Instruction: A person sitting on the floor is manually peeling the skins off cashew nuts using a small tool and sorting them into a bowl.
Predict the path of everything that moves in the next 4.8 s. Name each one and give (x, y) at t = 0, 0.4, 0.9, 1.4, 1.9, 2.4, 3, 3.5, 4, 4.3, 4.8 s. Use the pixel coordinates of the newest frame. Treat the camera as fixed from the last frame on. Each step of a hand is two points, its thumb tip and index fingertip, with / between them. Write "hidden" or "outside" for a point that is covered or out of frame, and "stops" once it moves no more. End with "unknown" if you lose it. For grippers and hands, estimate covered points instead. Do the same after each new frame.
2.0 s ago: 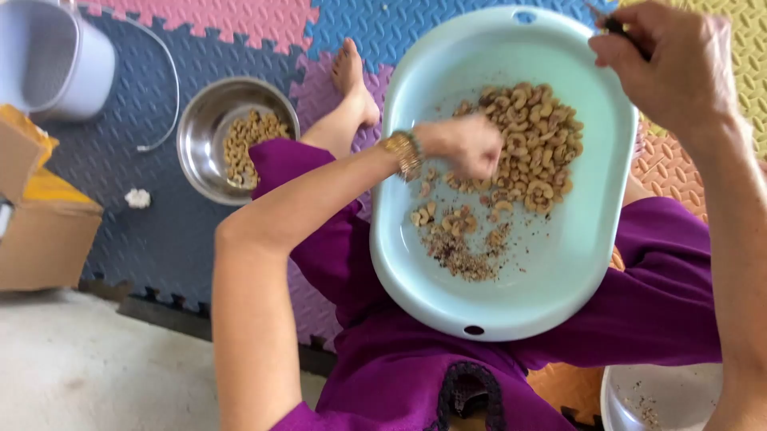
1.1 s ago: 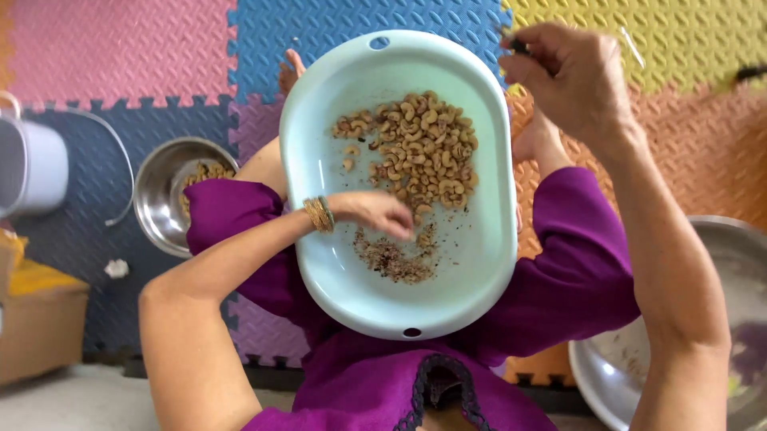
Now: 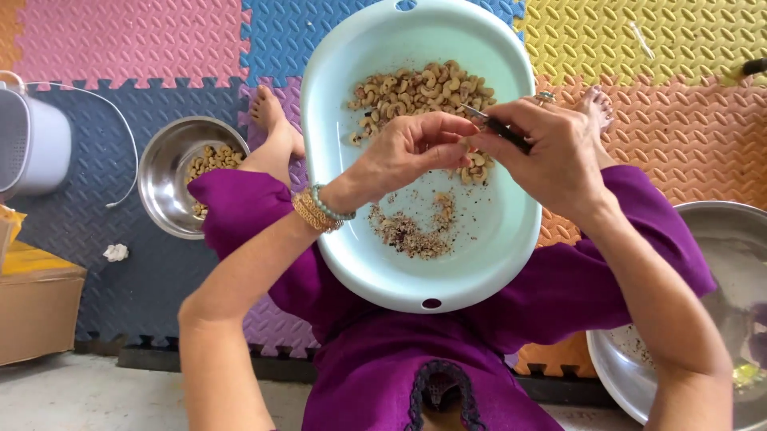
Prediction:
small black-handled peeling knife: (501, 129) (489, 146) (469, 170) (464, 157) (479, 154) (472, 150) (453, 167) (451, 165) (449, 165) (451, 159) (446, 164)
cashew nut: (465, 142) (449, 154) (419, 144) (401, 127) (440, 158) (433, 151) (429, 143) (428, 145) (424, 145) stops
left hand: (461, 159)/(475, 131) (441, 168)/(454, 141) (402, 152)/(419, 133) (382, 121)/(416, 127) (422, 147)/(438, 145) (422, 162)/(427, 148) (419, 158)/(420, 145) stops
right hand: (480, 140)/(484, 120) (461, 150)/(468, 137) (464, 172)/(455, 161) (467, 162)/(455, 157) (452, 157)/(454, 154) (474, 153)/(459, 138) (449, 167)/(443, 152) (450, 166)/(442, 152) (447, 162)/(441, 148) (454, 162)/(442, 146) (448, 168)/(435, 150)

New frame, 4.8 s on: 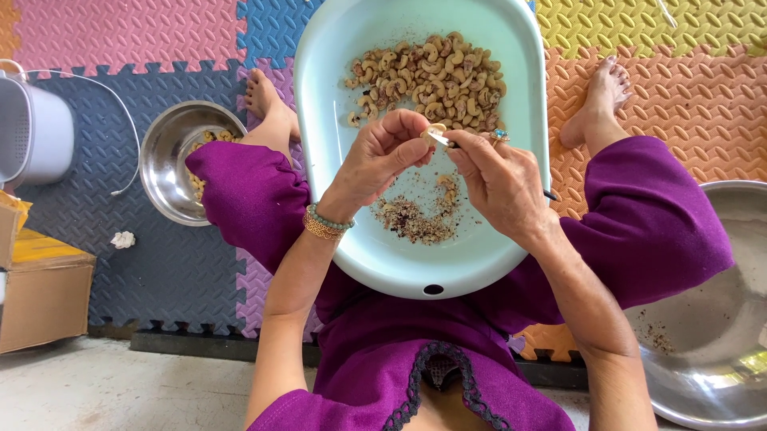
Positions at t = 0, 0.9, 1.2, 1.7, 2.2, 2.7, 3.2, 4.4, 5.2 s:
small black-handled peeling knife: (457, 146) (453, 145) (453, 146) (463, 139) (452, 145) (450, 142) (465, 121) (459, 125) (443, 137)
cashew nut: (433, 132) (432, 128) (431, 132) (431, 131) (429, 126) (427, 128) (414, 114) (430, 129) (419, 115)
left hand: (423, 142)/(428, 130) (423, 141)/(425, 131) (423, 144)/(424, 138) (417, 140)/(424, 132) (419, 140)/(422, 128) (417, 140)/(420, 131) (399, 119)/(410, 112) (424, 135)/(426, 110) (410, 122)/(413, 96)
right hand: (458, 150)/(446, 131) (452, 146)/(445, 131) (453, 145)/(447, 134) (464, 141)/(448, 135) (452, 146)/(442, 131) (449, 142)/(442, 130) (472, 124)/(447, 128) (442, 114)/(434, 103) (443, 144)/(432, 125)

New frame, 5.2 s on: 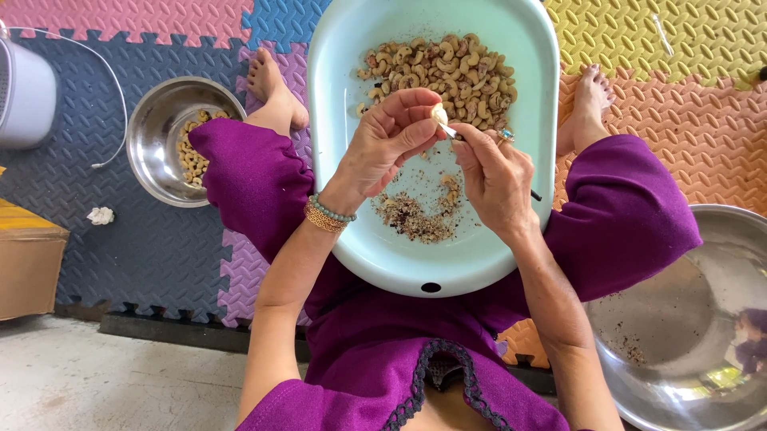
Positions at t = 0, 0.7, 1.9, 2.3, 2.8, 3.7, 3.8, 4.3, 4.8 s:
small black-handled peeling knife: (461, 138) (463, 138) (479, 128) (479, 132) (483, 130) (483, 133) (462, 130) (459, 141) (460, 141)
left hand: (429, 120)/(434, 94) (433, 121)/(435, 98) (270, 93)/(257, 54) (363, 91)/(368, 92) (389, 92)/(387, 77) (440, 145)/(448, 117) (438, 145)/(446, 116) (433, 146)/(442, 119) (431, 145)/(439, 123)
right hand: (461, 144)/(452, 125) (461, 141)/(453, 122) (459, 125)/(467, 106) (454, 126)/(463, 107) (457, 123)/(463, 106) (459, 129)/(459, 122) (467, 136)/(457, 123) (462, 146)/(452, 135) (464, 142)/(452, 131)

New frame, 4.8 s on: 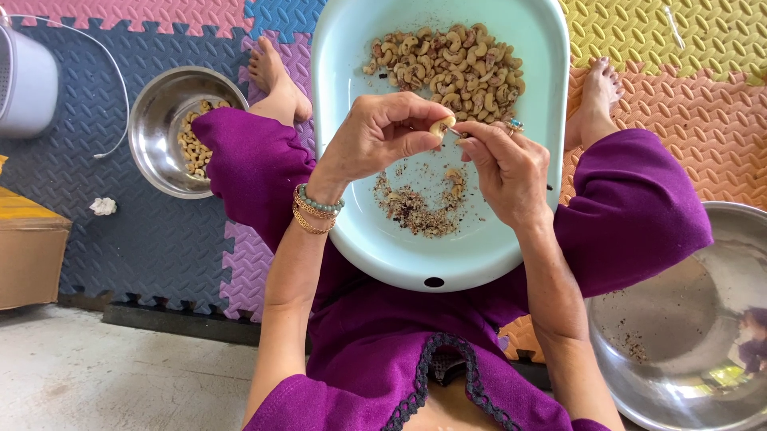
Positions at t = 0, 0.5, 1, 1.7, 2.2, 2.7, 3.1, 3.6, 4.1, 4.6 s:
left hand: (435, 139)/(444, 117) (431, 141)/(443, 118) (434, 142)/(446, 118) (437, 139)/(443, 111) (438, 137)/(442, 108) (436, 144)/(442, 106) (436, 144)/(442, 112) (437, 142)/(445, 105) stops
right hand: (469, 137)/(457, 125) (465, 142)/(447, 145) (466, 141)/(449, 139) (456, 137)/(452, 126) (464, 137)/(463, 117) (455, 135)/(463, 123) (456, 136)/(458, 129) (460, 138)/(463, 126) (451, 138)/(459, 126) (459, 131)/(473, 121)

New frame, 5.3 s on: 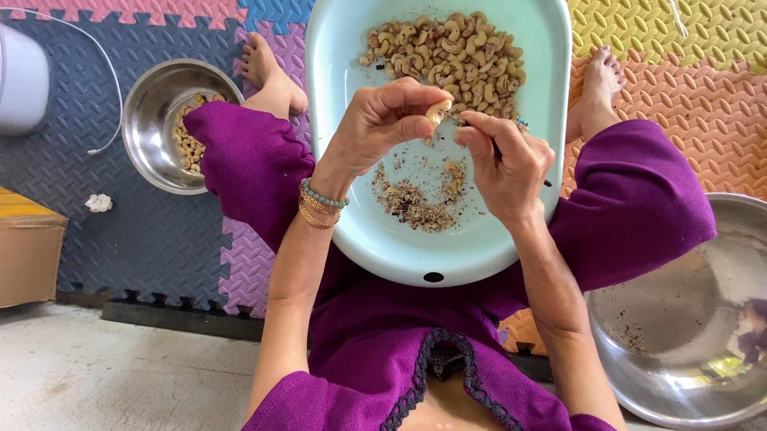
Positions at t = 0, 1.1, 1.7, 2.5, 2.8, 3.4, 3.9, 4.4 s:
right hand: (457, 130)/(468, 118) (457, 132)/(468, 119) (462, 121)/(471, 117) (456, 134)/(467, 123) (455, 129)/(469, 121) (469, 122)/(482, 111) (456, 130)/(467, 116) (455, 125)/(468, 116)

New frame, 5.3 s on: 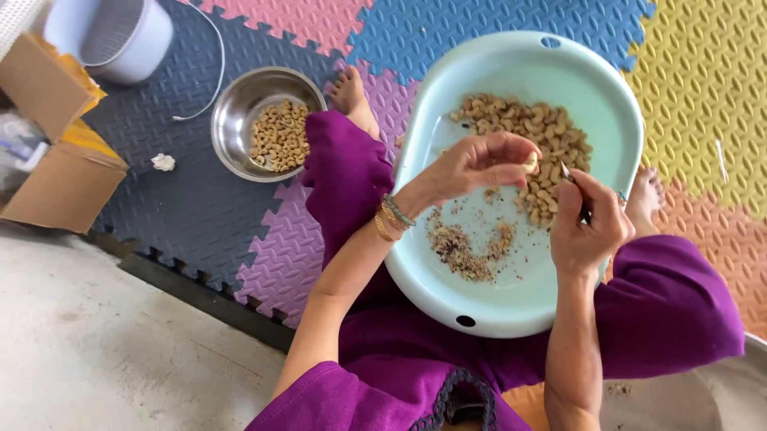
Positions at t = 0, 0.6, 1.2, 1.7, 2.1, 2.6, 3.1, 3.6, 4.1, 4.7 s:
small black-handled peeling knife: (575, 188) (555, 186) (552, 184) (555, 195) (551, 188) (552, 188) (555, 185) (555, 185) (563, 184) (575, 186)
cashew nut: (530, 162) (526, 167) (526, 172) (525, 179) (524, 177) (526, 176) (528, 173) (529, 173) (531, 177) (526, 183)
left hand: (518, 175)/(535, 155) (518, 178)/(533, 154) (520, 184)/(531, 157) (520, 191)/(535, 172) (518, 192)/(535, 170) (517, 190)/(535, 167) (520, 190)/(537, 165) (520, 186)/(532, 163) (523, 190)/(537, 167) (509, 189)/(526, 172)
right hand: (568, 178)/(574, 174) (553, 178)/(557, 172) (550, 178)/(552, 170) (538, 181)/(558, 162) (536, 177)/(545, 168) (533, 176)/(545, 165) (540, 172)/(550, 168) (537, 173)/(549, 168) (541, 178)/(549, 174) (560, 191)/(543, 180)

